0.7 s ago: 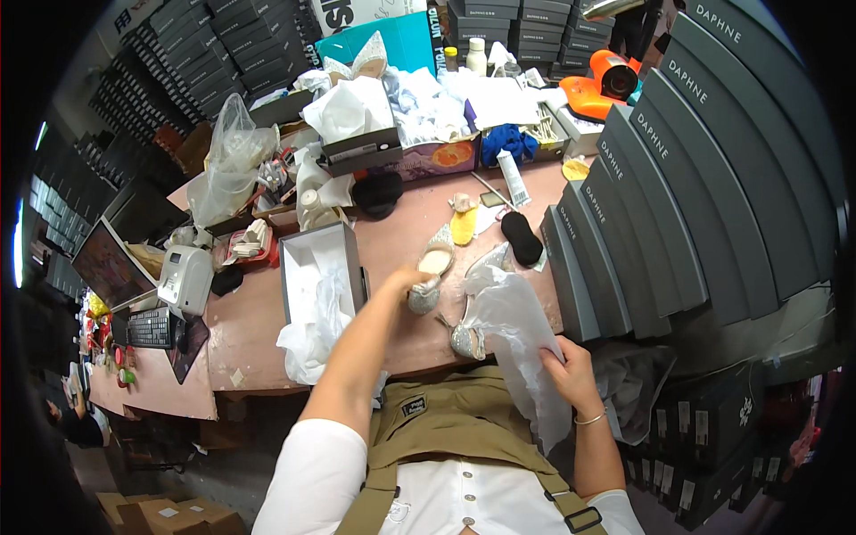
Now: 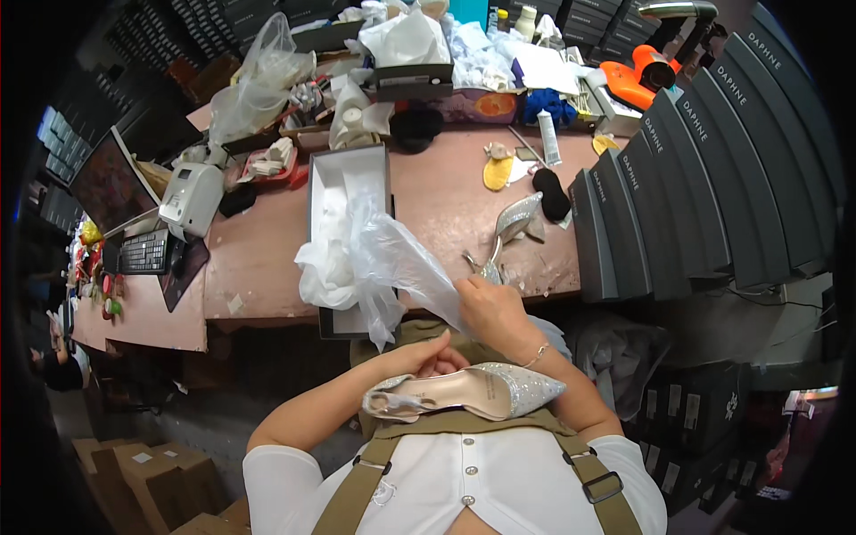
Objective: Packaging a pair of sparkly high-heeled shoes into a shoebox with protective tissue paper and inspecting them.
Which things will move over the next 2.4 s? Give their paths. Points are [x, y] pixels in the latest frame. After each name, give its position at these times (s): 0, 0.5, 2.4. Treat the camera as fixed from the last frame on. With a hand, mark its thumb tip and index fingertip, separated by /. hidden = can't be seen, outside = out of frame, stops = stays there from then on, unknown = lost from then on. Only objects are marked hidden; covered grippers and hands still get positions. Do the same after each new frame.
sparkly silver high-heeled shoe: [465, 392] [465, 392] [438, 376]
translucent white plastic bag: [417, 272] [439, 291] [437, 314]
left hand: [447, 339]/[461, 371] [436, 331]/[443, 326] [445, 349]/[458, 332]
right hand: [469, 297]/[466, 289] [481, 327]/[476, 316] [491, 326]/[484, 301]

